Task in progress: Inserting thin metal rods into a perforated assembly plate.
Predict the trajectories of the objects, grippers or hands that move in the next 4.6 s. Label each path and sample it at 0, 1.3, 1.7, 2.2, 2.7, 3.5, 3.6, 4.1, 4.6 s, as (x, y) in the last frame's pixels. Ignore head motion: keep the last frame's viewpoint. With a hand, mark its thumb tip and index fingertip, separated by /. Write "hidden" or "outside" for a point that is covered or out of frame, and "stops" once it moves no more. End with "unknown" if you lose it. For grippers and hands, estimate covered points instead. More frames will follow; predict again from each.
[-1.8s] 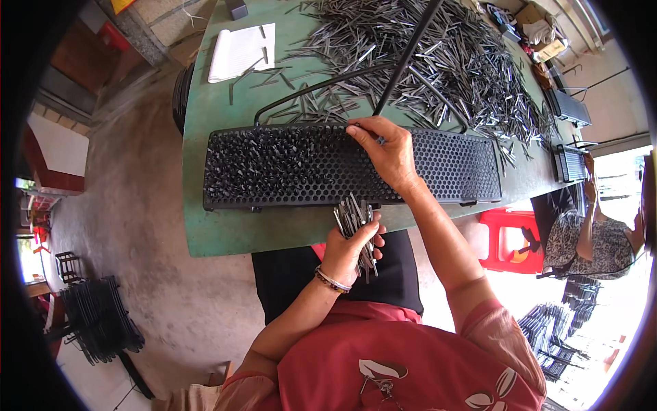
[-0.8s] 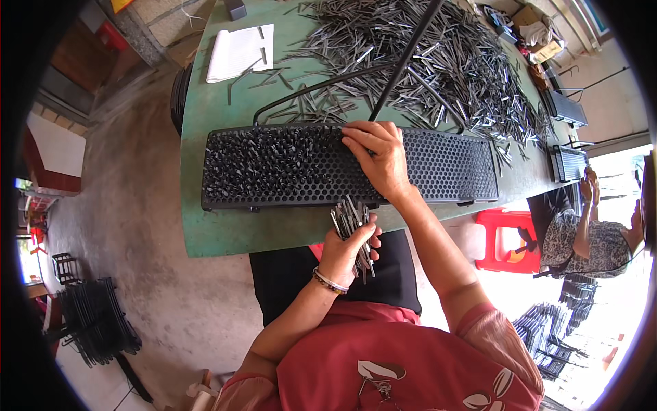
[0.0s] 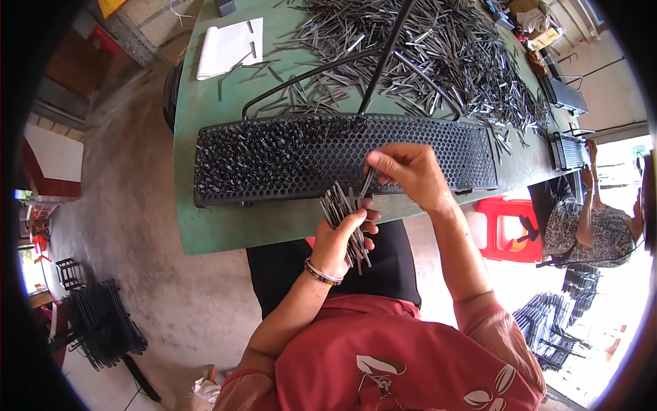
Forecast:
thin metal rod: hidden hidden hidden hidden (359, 192) (311, 128) (310, 128) hidden hidden
right hand: (368, 161)/(368, 163) (330, 137)/(327, 123) (335, 136)/(332, 123) (352, 193)/(354, 195) (360, 168)/(356, 171) (316, 133)/(315, 118) (316, 134)/(314, 119) (317, 143)/(310, 126) (335, 141)/(334, 128)

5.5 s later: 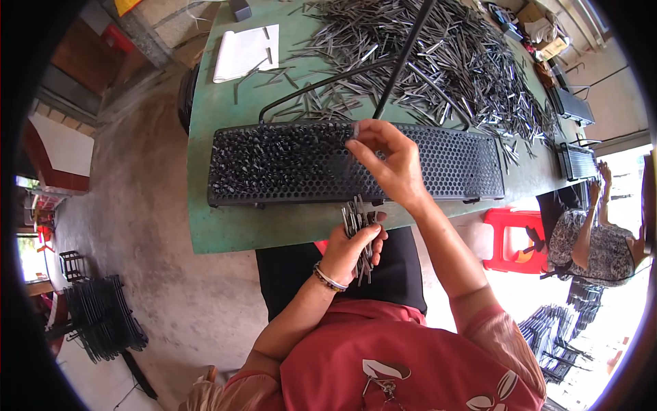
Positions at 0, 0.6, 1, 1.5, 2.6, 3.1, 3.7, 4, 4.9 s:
bundle of thin metal rods: (358, 231) (358, 233) (358, 232) (358, 233) (315, 228) (242, 228) (279, 242) (323, 255) (343, 240)
thin metal rod: (355, 132) (323, 142) (326, 141) (325, 142) hidden hidden hidden hidden hidden
left hand: (375, 228)/(383, 219) (376, 226)/(384, 220) (377, 227)/(385, 220) (376, 227)/(384, 220) (336, 227)/(336, 218) (254, 217)/(243, 211) (297, 242)/(298, 244) (342, 265)/(341, 260) (363, 250)/(364, 242)
right hand: (353, 148)/(358, 132) (327, 149)/(332, 134) (329, 150)/(334, 135) (328, 150)/(333, 134) (333, 151)/(329, 133) (330, 158)/(327, 146) (290, 222)/(285, 209) (320, 237)/(317, 236) (362, 149)/(360, 143)

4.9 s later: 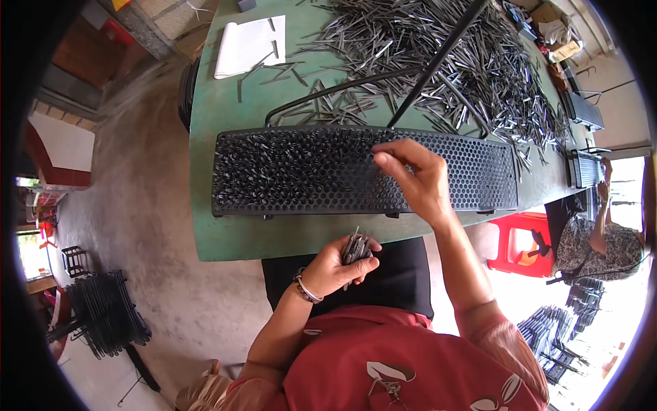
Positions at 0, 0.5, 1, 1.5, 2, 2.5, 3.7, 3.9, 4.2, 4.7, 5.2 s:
bundle of thin metal rods: (355, 253) (361, 256) (359, 254) (360, 250) (354, 244) (356, 250) (371, 258) (373, 259) (370, 247) stops
thin metal rod: hidden hidden hidden hidden hidden hidden hidden hidden (369, 212) (358, 156) (356, 163)
left hand: (375, 265)/(375, 254) (379, 263)/(382, 256) (378, 258)/(383, 249) (381, 261)/(384, 252) (372, 251)/(378, 240) (372, 256)/(380, 243) (386, 266)/(387, 264) (388, 267)/(389, 264) (386, 257)/(393, 243) unknown
right hand: (379, 161)/(377, 153) (359, 158)/(357, 143) (367, 166)/(365, 154) (368, 229)/(364, 230) (367, 144)/(366, 139) (342, 163)/(344, 149) (364, 247)/(360, 240) (364, 249)/(362, 241) (379, 191)/(376, 193) (364, 152)/(367, 143) (365, 152)/(367, 148)

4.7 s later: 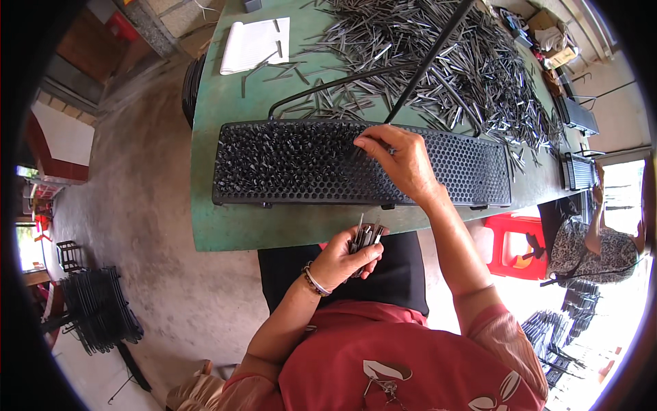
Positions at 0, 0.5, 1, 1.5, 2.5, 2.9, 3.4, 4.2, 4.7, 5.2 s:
bundle of thin metal rods: (364, 238) (362, 240) (351, 239) (352, 240) (351, 241) (354, 240) (360, 243) (350, 242) stops
right hand: (362, 144)/(365, 136) (362, 143)/(364, 140) (365, 217)/(369, 221) (371, 141)/(369, 139) (354, 159)/(354, 147) (355, 154)/(353, 141) (371, 216)/(369, 216) (362, 146)/(360, 139) (354, 164)/(354, 153) (363, 185)/(358, 186)

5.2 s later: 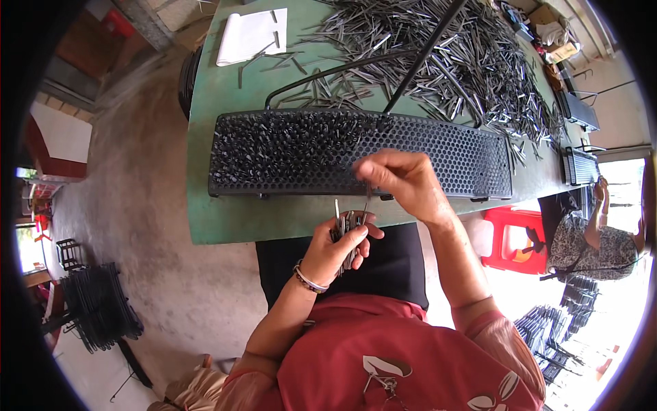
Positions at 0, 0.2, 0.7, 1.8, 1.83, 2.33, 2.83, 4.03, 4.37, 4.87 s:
bundle of thin metal rods: (348, 233) (348, 236) (345, 235) (336, 240) (337, 241) (332, 244) (343, 244) (316, 238) (318, 248) (308, 236)
left hand: (364, 229)/(373, 221) (362, 230)/(373, 222) (355, 224)/(367, 218) (349, 231)/(356, 215) (350, 233)/(357, 216) (347, 235)/(355, 223) (364, 247)/(369, 236) (322, 215)/(332, 208) (310, 215)/(325, 213) (292, 204)/(303, 197)
right hand: (362, 174)/(356, 176) (355, 140)/(354, 125) (345, 146)/(347, 132) (337, 164)/(339, 150) (333, 161)/(334, 147) (317, 175)/(317, 160) (344, 188)/(343, 185) (334, 162)/(336, 150) (328, 173)/(330, 160) (331, 171)/(332, 161)

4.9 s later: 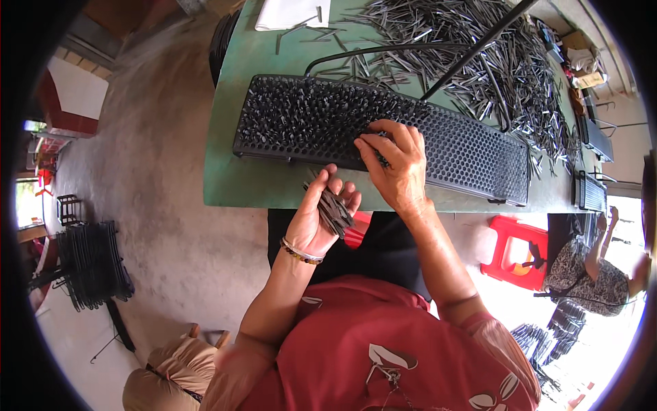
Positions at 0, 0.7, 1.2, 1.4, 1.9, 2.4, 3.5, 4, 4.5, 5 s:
bundle of thin metal rods: (332, 209) (344, 204) (366, 207) (366, 208) (363, 205) (364, 210) (364, 211) (364, 204) (365, 211) (367, 215)
thin metal rod: hidden hidden hidden (392, 194) (402, 159) (392, 118) hidden hidden hidden hidden
left hand: (320, 174)/(331, 168) (330, 175)/(339, 167) (370, 184)/(380, 178) (379, 195)/(387, 186) (371, 188)/(377, 187) (374, 193)/(381, 190) (372, 196)/(381, 193) (371, 186)/(380, 184) (378, 195)/(386, 189) (381, 203)/(390, 197)
right hand: (364, 146)/(368, 137) (367, 225)/(367, 206) (411, 167)/(405, 160) (397, 174)/(393, 167) (414, 148)/(413, 138) (399, 122)/(401, 109) (388, 135)/(389, 121) (388, 186)/(382, 169) (402, 162)/(397, 152) (400, 124)/(396, 112)

